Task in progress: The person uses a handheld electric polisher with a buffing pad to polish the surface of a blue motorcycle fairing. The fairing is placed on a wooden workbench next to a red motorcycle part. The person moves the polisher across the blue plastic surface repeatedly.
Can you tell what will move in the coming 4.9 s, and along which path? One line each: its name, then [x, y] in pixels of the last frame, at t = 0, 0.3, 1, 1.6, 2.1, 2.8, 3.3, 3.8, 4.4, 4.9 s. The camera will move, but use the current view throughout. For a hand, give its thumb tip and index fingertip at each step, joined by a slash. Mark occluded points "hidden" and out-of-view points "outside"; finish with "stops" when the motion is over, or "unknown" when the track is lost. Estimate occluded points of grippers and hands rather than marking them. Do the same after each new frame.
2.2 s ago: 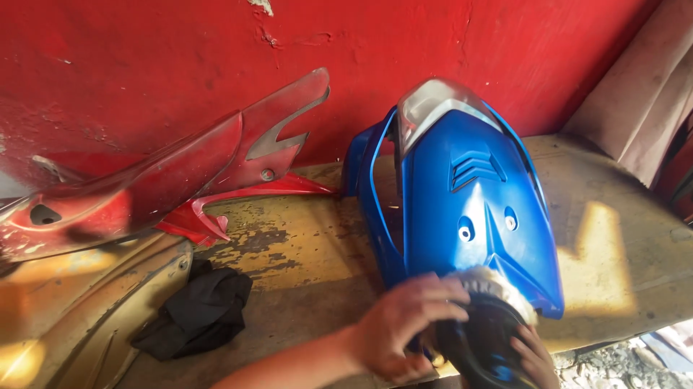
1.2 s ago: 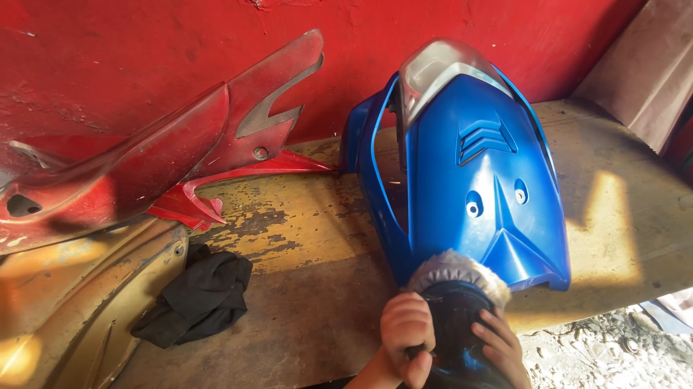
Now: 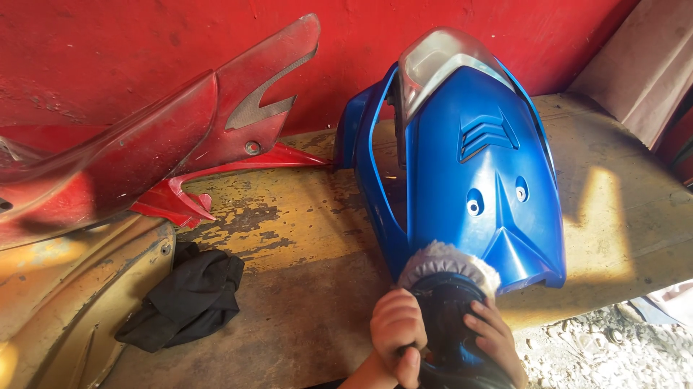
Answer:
black electric polisher with buffing pad: [452, 321] [463, 320] [424, 309] [409, 312] [425, 314] [505, 350] [512, 345] [531, 337] [539, 309] [539, 307]
left hand: [427, 354]/[417, 348] [432, 353]/[421, 346] [373, 324]/[375, 324] [356, 313]/[360, 318] [367, 301]/[372, 311] [478, 359]/[460, 356] [484, 353]/[468, 350] [519, 348]/[496, 344] [542, 327]/[513, 323] [549, 318]/[520, 320]
right hand: [476, 346]/[482, 338] [489, 350]/[494, 336] [448, 341]/[447, 318] [426, 341]/[434, 313] [426, 328]/[441, 305] [518, 373]/[525, 349] [525, 367]/[529, 345] [549, 358]/[552, 339] [547, 334]/[554, 317] [558, 332]/[559, 316]

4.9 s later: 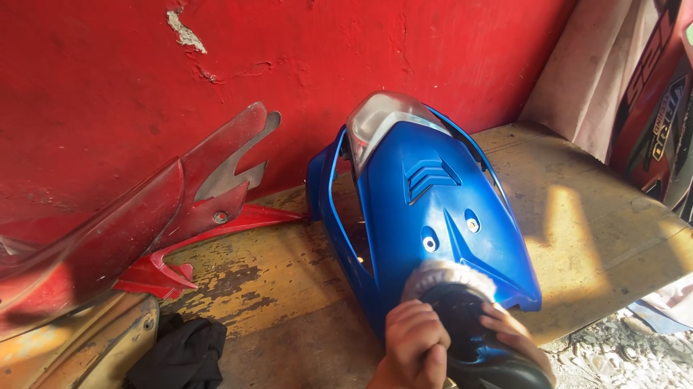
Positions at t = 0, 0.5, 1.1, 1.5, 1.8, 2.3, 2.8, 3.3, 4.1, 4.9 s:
black electric polisher with buffing pad: [463, 331] [459, 333] [444, 327] [400, 320] [389, 314] [353, 313] [325, 322] [324, 330] [368, 323] [464, 336]
left hand: [443, 341]/[429, 346] [439, 351]/[426, 353] [414, 356]/[410, 356] [352, 328]/[359, 336] [337, 325]/[351, 330] [290, 319]/[316, 322] [254, 323]/[289, 328] [250, 330]/[284, 333] [307, 316]/[323, 323] [432, 334]/[420, 335]
right hand: [500, 352]/[499, 336] [497, 358]/[495, 342] [485, 359]/[486, 342] [420, 335]/[430, 311] [407, 330]/[420, 306] [360, 326]/[367, 303] [326, 340]/[331, 315] [325, 347]/[329, 322] [370, 332]/[382, 310] [472, 345]/[484, 331]

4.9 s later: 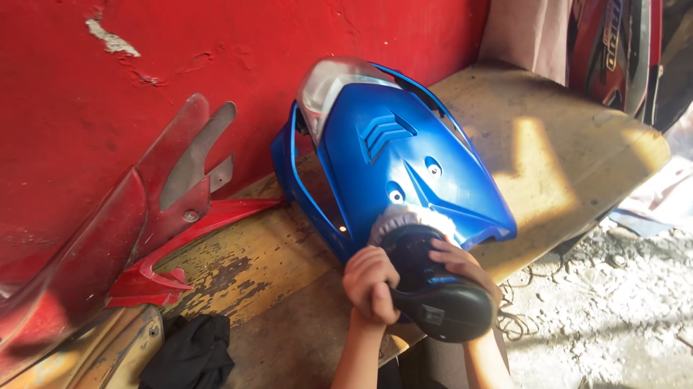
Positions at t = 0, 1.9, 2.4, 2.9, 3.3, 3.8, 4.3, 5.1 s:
black electric polisher with buffing pad: [427, 274] hidden hidden [566, 296] [482, 253] [447, 255] [423, 266] [395, 307]
blue motorcycle fairing with headlight: [392, 173] [389, 185] [432, 173] [402, 175] [391, 177] [388, 172] stops
left hand: [387, 278]/[385, 284] [348, 209]/[313, 200] [402, 182]/[368, 177] [359, 179]/[331, 165] [345, 186]/[318, 165] [383, 237]/[402, 240] [352, 242]/[377, 254] [309, 312]/[348, 311]

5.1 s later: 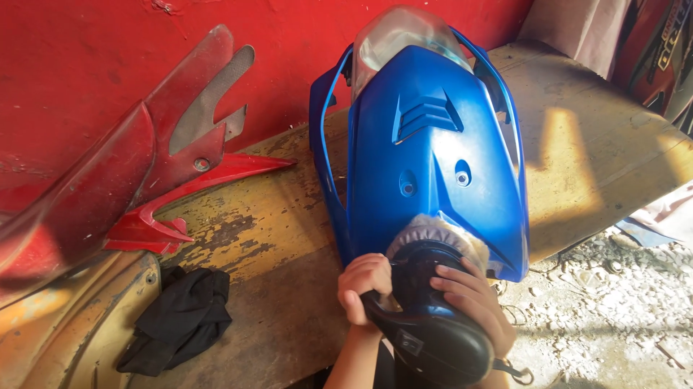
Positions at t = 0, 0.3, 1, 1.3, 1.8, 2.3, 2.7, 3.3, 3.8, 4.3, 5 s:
black electric polisher with buffing pad: [433, 298] [401, 309] [381, 272] [392, 275] [408, 262] [453, 235] [472, 227] [499, 201] [525, 220] [516, 216] [549, 235]
left hand: [344, 292]/[377, 294] [319, 327]/[350, 320] [274, 298]/[320, 285] [287, 309]/[328, 299] [311, 278]/[347, 268] [381, 238]/[399, 232] [407, 217]/[420, 217] [450, 175]/[448, 189] [488, 193]/[477, 206] [483, 191]/[476, 203] [543, 211]/[523, 218]
right hand: [430, 314]/[442, 291] [411, 325]/[416, 313] [387, 289]/[393, 250] [404, 297]/[401, 265] [420, 273]/[424, 241] [451, 240]/[466, 212] [466, 232]/[485, 201] [475, 218]/[506, 182] [493, 244]/[541, 206] [486, 239]/[535, 200] [504, 255]/[560, 219]

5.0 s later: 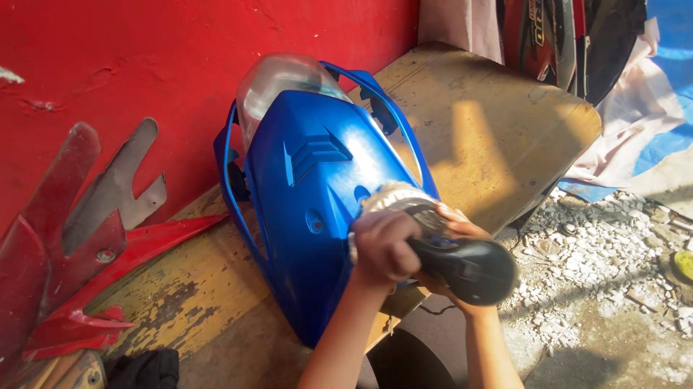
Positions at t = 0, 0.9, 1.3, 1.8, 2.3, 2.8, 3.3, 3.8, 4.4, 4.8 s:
black electric polisher with buffing pad: [439, 246] [464, 249] [495, 258] [505, 253] [505, 252] [489, 228] [457, 205] [457, 198] [442, 210] [429, 218]
left hand: [412, 232]/[413, 236] [470, 241]/[458, 242] [514, 250]/[501, 247] [527, 245]/[509, 243] [526, 244]/[518, 240] [497, 207]/[484, 209] [440, 174]/[436, 185] [440, 167]/[439, 177] [418, 187]/[418, 195] [388, 188]/[398, 193]
right hand: [415, 273]/[449, 227] [471, 254]/[492, 229] [511, 260]/[521, 252] [522, 257]/[527, 249] [518, 251]/[520, 250] [503, 222]/[504, 219] [437, 210]/[487, 175] [437, 201]/[460, 177] [428, 212]/[452, 188] [411, 216]/[437, 191]

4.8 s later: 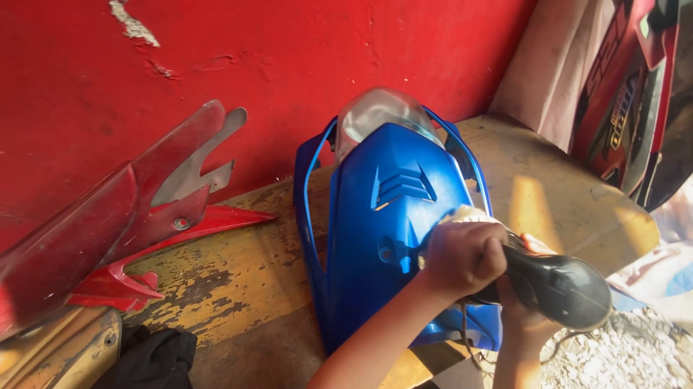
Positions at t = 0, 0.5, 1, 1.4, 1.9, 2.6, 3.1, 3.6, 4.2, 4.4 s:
black electric polisher with buffing pad: [522, 272] [507, 252] [482, 255] [458, 217] [433, 212] [426, 255] [405, 260] [374, 255] [353, 261] [330, 244]
left hand: [499, 233]/[499, 240] [482, 214]/[480, 223] [453, 218]/[456, 223] [411, 186]/[421, 198] [372, 181]/[393, 196] [353, 233]/[371, 246] [319, 242]/[349, 256] [277, 248]/[321, 255] [269, 250]/[308, 260] [249, 240]/[297, 248]
right hand: [493, 264]/[526, 247] [487, 250]/[518, 222] [461, 253]/[498, 222] [437, 227]/[471, 198] [406, 225]/[475, 191] [410, 263]/[450, 234] [398, 265]/[427, 242] [370, 258]/[392, 241] [350, 263]/[375, 240] [322, 252]/[348, 227]

